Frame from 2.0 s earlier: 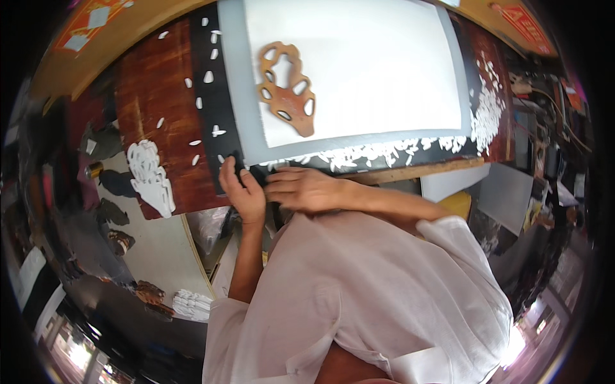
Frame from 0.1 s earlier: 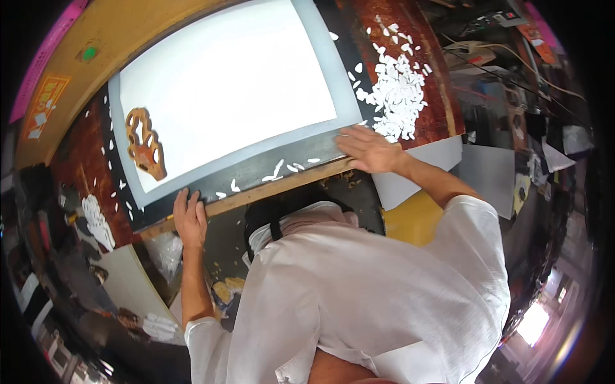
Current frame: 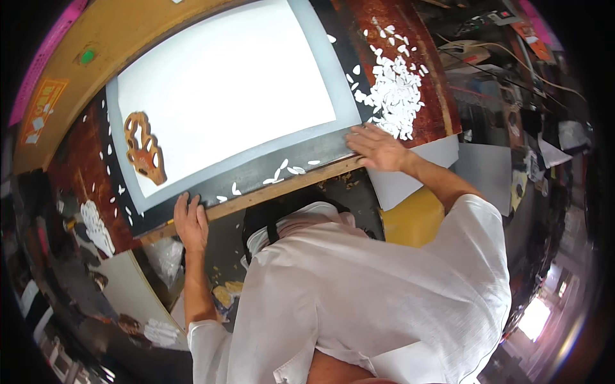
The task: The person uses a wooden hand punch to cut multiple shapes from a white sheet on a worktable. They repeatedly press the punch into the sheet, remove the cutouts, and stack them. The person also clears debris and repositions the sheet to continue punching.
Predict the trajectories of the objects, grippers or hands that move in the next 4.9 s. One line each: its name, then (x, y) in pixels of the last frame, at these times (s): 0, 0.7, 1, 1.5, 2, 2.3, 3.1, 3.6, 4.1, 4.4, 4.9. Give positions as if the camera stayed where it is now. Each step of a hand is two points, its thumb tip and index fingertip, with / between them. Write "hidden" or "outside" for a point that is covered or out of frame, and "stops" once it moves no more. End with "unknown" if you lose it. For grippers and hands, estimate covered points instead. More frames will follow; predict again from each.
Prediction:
left hand: (199, 207)/(196, 198) (217, 200)/(211, 188) (218, 197)/(211, 185) (358, 170)/(345, 150) (142, 238)/(143, 233) (158, 234)/(156, 228) (231, 200)/(228, 193) (234, 189)/(232, 183) (233, 185)/(232, 181) stops
right hand: (363, 160)/(352, 141) (337, 63)/(327, 47) (384, 111)/(377, 103) (388, 105)/(385, 98) (187, 224)/(177, 222) (255, 197)/(240, 190) (360, 150)/(348, 144) (365, 143)/(365, 140) (357, 142)/(355, 135) (347, 146)/(348, 141) (360, 125)/(364, 121)

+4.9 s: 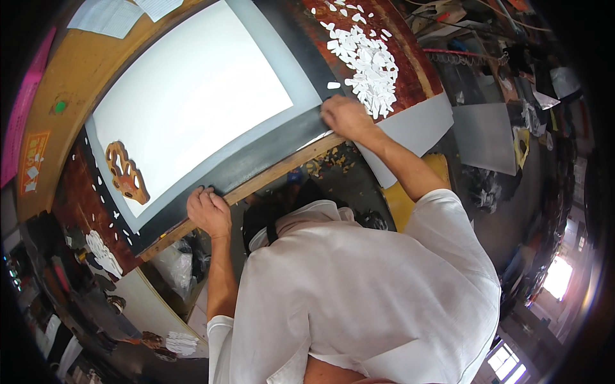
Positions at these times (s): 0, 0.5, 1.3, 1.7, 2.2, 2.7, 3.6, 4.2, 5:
wooden punch die: (126, 175) (126, 175) (119, 156) (122, 148) (136, 118) (142, 124) (171, 188) (194, 228) (277, 242)
large white sheet: (190, 100) (190, 100) (190, 100) (176, 93) (241, 238) stops
sliding wooden worktable with black cutting board: (211, 125) (211, 125) (211, 125) (211, 125) (211, 125) (205, 122) (224, 193) (236, 215) (248, 237)
left hand: (212, 194)/(210, 190) (195, 202)/(195, 197) (140, 191)/(127, 183) (153, 175)/(145, 159) (129, 191)/(122, 184) (151, 209)/(142, 202) (179, 246)/(179, 249) (187, 272)/(195, 275) (227, 285)/(230, 288)
right hand: (327, 112)/(332, 107) (360, 92)/(361, 86) (130, 180)/(120, 161) (118, 158)/(118, 134) (147, 145)/(138, 128) (155, 153)/(147, 136) (252, 205)/(258, 203) (250, 248)/(256, 236) (276, 265)/(275, 233)

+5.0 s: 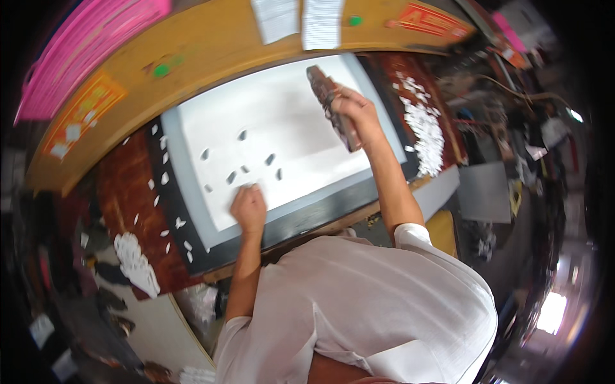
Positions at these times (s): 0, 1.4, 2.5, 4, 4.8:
wooden punch die: (332, 108) (298, 116) (296, 154) (296, 154) (434, 168)
sliding wooden worktable with black cutting board: (281, 158) (281, 158) (291, 183) (317, 223) (317, 223)
left hand: (255, 185)/(256, 196) (261, 182)/(259, 191) (291, 203)/(285, 209) (329, 254)/(327, 263) (335, 267)/(332, 273)
right hand: (340, 102)/(335, 89) (293, 134)/(293, 119) (388, 115)/(397, 100) (364, 215)/(368, 193) (457, 173)/(443, 161)

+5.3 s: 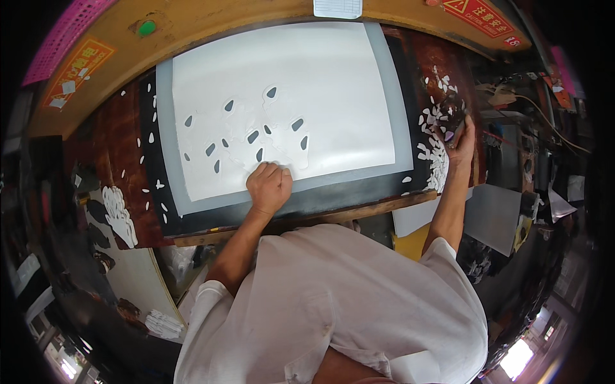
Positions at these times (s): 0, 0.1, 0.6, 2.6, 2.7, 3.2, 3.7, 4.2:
wooden punch die: (448, 119) (447, 118) (329, 102) (334, 169) (333, 183) (382, 217) (439, 241) (373, 211)
sliding wooden worktable with black cutting board: (284, 125) (284, 125) (284, 125) (305, 214) (308, 229) (314, 253) stops
left hand: (286, 169)/(281, 178) (286, 169)/(281, 178) (287, 169)/(281, 176) (313, 225)/(308, 229) (324, 232)/(320, 236) (332, 262)/(330, 267) stops
right hand: (467, 114)/(455, 102) (444, 109)/(445, 99) (320, 136)/(323, 114) (374, 206)/(377, 197) (350, 211)/(359, 190) (383, 230)/(383, 210) (449, 241)/(444, 225) (360, 233)/(366, 220)

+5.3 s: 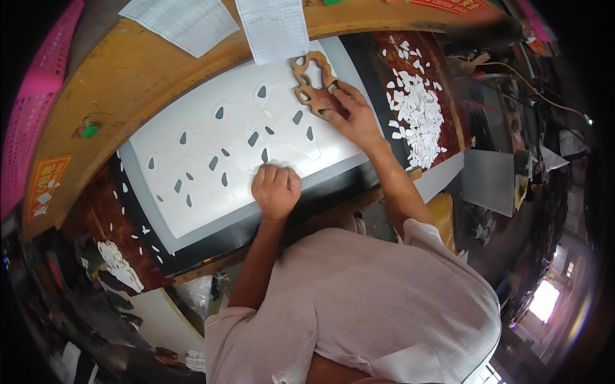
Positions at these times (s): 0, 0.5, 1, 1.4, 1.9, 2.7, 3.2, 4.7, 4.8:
wooden punch die: (317, 86) (319, 88) (316, 90) (319, 90) hidden hidden (354, 170) (433, 200) (426, 202)
sliding wooden worktable with black cutting board: (252, 158) (252, 158) (252, 158) (259, 144) (288, 196) (294, 177) (293, 219) (300, 235) (300, 235)
left hand: (289, 170)/(286, 178) (286, 170)/(283, 177) (285, 171)/(281, 178) (286, 175)/(281, 179) (314, 206)/(307, 207) (304, 196)/(297, 197) (339, 238)/(333, 242) (362, 270)/(361, 265) (330, 283)/(323, 278)
right hand: (329, 109)/(331, 94) (344, 127)/(349, 108) (356, 115)/(354, 105) (349, 137)/(348, 130) (389, 161)/(378, 158) (356, 177)/(361, 176) (377, 200)/(379, 184) (421, 208)/(428, 194) (413, 211)/(418, 198)

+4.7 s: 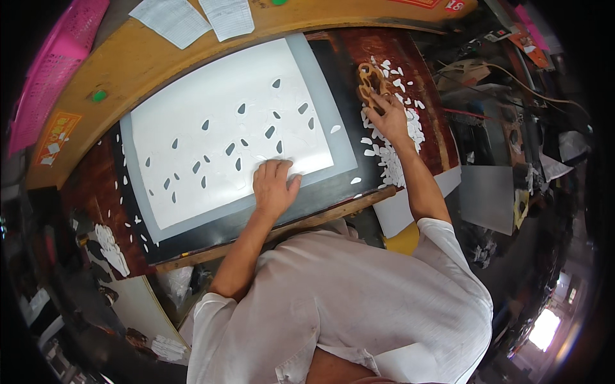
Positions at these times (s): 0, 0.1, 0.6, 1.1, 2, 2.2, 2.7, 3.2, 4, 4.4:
wooden punch die: (374, 90) (366, 93) (368, 103) stops
large white sheet: (231, 130) (231, 130) (223, 132) (222, 151) (225, 152) (220, 149) (222, 146) (228, 142) stops
white openwork cutout: hidden hidden (240, 170) (240, 170) (305, 79) (304, 42) (283, 203) (282, 234) (262, 265) (288, 257)
left hand: (293, 174)/(288, 164) (250, 186)/(241, 175) (163, 211)/(161, 220) (195, 245)/(204, 245) (300, 192)/(302, 181) (300, 193)/(305, 186) (273, 196)/(285, 198) (296, 131)/(296, 125) (303, 155)/(298, 147) (291, 135)/(288, 131)
right hand: (367, 110)/(373, 95) (360, 117)/(362, 101) (318, 140)/(321, 145) (322, 182)/(317, 185) (322, 59)/(319, 64) (328, 18)/(322, 27) (311, 184)/(313, 181) (334, 231)/(339, 229) (317, 247)/(325, 246) (311, 261)/(320, 260)

